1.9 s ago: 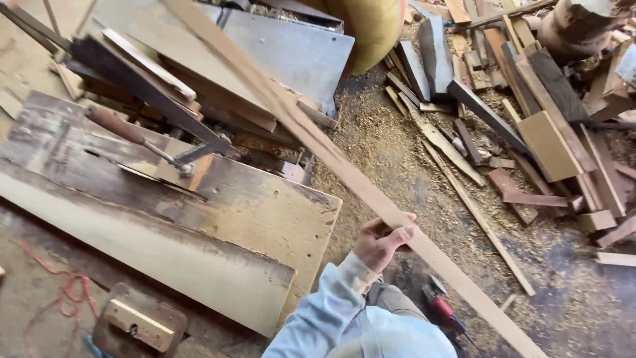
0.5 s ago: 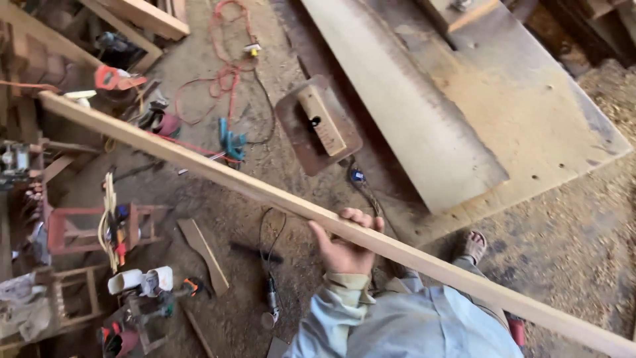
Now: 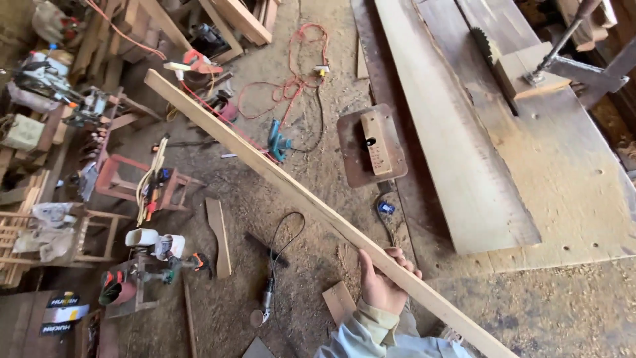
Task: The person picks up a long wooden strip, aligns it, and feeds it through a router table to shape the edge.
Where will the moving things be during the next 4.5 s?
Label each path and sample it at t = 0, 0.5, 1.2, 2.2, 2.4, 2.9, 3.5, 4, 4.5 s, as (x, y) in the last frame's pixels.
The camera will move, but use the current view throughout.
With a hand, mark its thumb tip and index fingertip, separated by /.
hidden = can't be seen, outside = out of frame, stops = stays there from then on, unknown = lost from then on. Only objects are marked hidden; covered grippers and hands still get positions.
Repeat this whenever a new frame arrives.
long pale wooden strip: (360, 242) (332, 220) (329, 208) (336, 224) (324, 214) (314, 216) (306, 218) (293, 213) (290, 213)
left hand: (358, 250)/(395, 252) (319, 220)/(357, 222) (281, 166)/(292, 174) (281, 172)/(294, 177) (276, 171)/(291, 179) (263, 171)/(286, 172) (240, 175)/(260, 164) stops

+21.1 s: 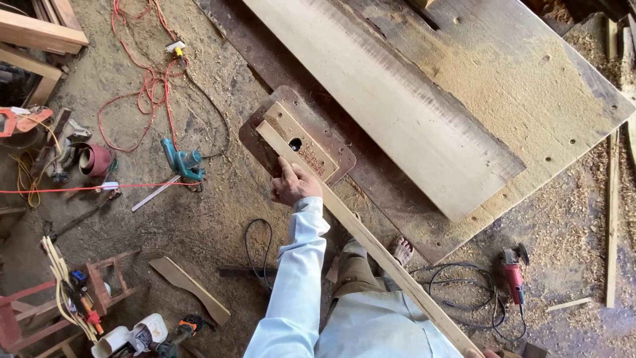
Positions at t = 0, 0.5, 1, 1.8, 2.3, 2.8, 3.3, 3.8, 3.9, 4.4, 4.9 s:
long pale wooden strip: (383, 257) (374, 251) (368, 244) (360, 236) (356, 232) (353, 227) (348, 222) (362, 239) (372, 249) (368, 244) (348, 223)
left hand: (293, 165)/(280, 158) (285, 160)/(275, 153) (278, 152)/(266, 146) (270, 145)/(260, 140) (264, 142)/(253, 136) (261, 137)/(249, 132) (256, 132)/(247, 126) (266, 146)/(258, 142) (278, 156)/(268, 151) (274, 146)/(265, 143) (257, 129)/(249, 125)

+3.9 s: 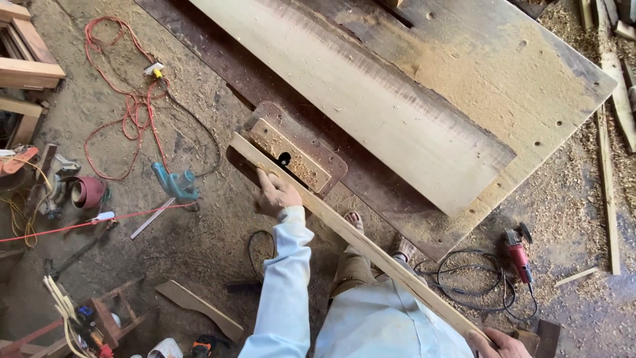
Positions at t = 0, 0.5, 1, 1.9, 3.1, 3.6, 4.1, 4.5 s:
long pale wooden strip: (374, 253) (369, 247) (347, 229) (332, 215) (314, 199) (307, 195) (298, 188) (293, 183)
left hand: (268, 171)/(258, 167) (263, 162)/(254, 159) (244, 146)/(236, 143) (234, 139)/(227, 134) (220, 126)/(213, 121) (213, 121)/(205, 115) (206, 116)/(198, 111) (200, 112)/(194, 108)
right hand: (468, 327)/(474, 334) (457, 322)/(467, 327) (438, 302)/(445, 322) (426, 291)/(435, 300) (408, 275)/(417, 285) (401, 270)/(414, 277) (392, 264)/(400, 278) (386, 259)/(395, 274)

